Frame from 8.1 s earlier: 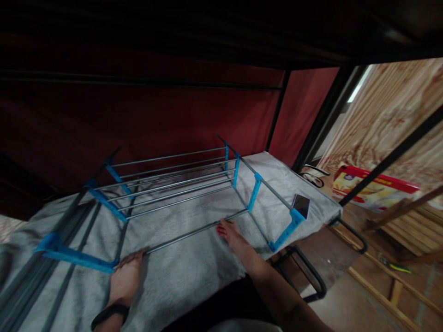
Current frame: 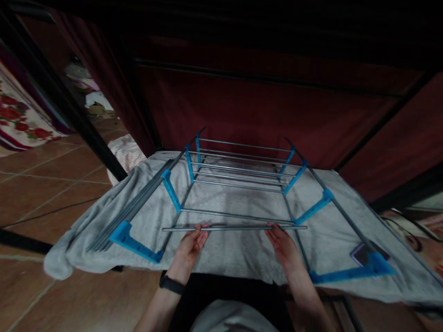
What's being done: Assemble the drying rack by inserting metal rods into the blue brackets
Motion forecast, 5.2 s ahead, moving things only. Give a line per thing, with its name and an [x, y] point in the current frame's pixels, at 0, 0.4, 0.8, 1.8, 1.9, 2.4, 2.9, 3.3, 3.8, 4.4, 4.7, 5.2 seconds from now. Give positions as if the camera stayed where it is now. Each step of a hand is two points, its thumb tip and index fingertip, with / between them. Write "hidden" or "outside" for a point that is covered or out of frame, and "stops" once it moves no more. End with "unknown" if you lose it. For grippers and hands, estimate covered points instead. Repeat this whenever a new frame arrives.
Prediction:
silver metal rod: [235, 228] [231, 225] [235, 226] [242, 228] [248, 230] [241, 229] [240, 225] [233, 226] [235, 221] [202, 199] [202, 178] [261, 196]
left hand: [202, 230]/[200, 227] [201, 226]/[201, 222] [209, 228]/[210, 224] [222, 231]/[219, 227] [223, 230]/[221, 227] [212, 219]/[212, 218] [190, 208]/[195, 207] [179, 206]/[184, 202] [181, 204]/[185, 199] [211, 206]/[212, 200] [223, 205]/[223, 196] [227, 214]/[236, 204]
right hand: [275, 228]/[276, 227] [285, 228]/[287, 227] [294, 226]/[293, 231] [293, 234]/[296, 235] [293, 235]/[295, 236] unknown

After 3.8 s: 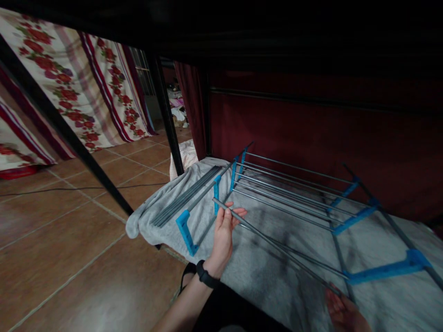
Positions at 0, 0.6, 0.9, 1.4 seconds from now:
silver metal rod: [271, 243] [243, 209] [249, 189] [310, 226]
left hand: [230, 208]/[231, 205] [255, 219]/[255, 213] [267, 222]/[268, 212] [268, 233]/[278, 225]
right hand: [336, 298]/[339, 292] [295, 273]/[299, 264] [277, 269]/[275, 264] [317, 265]/[313, 260]

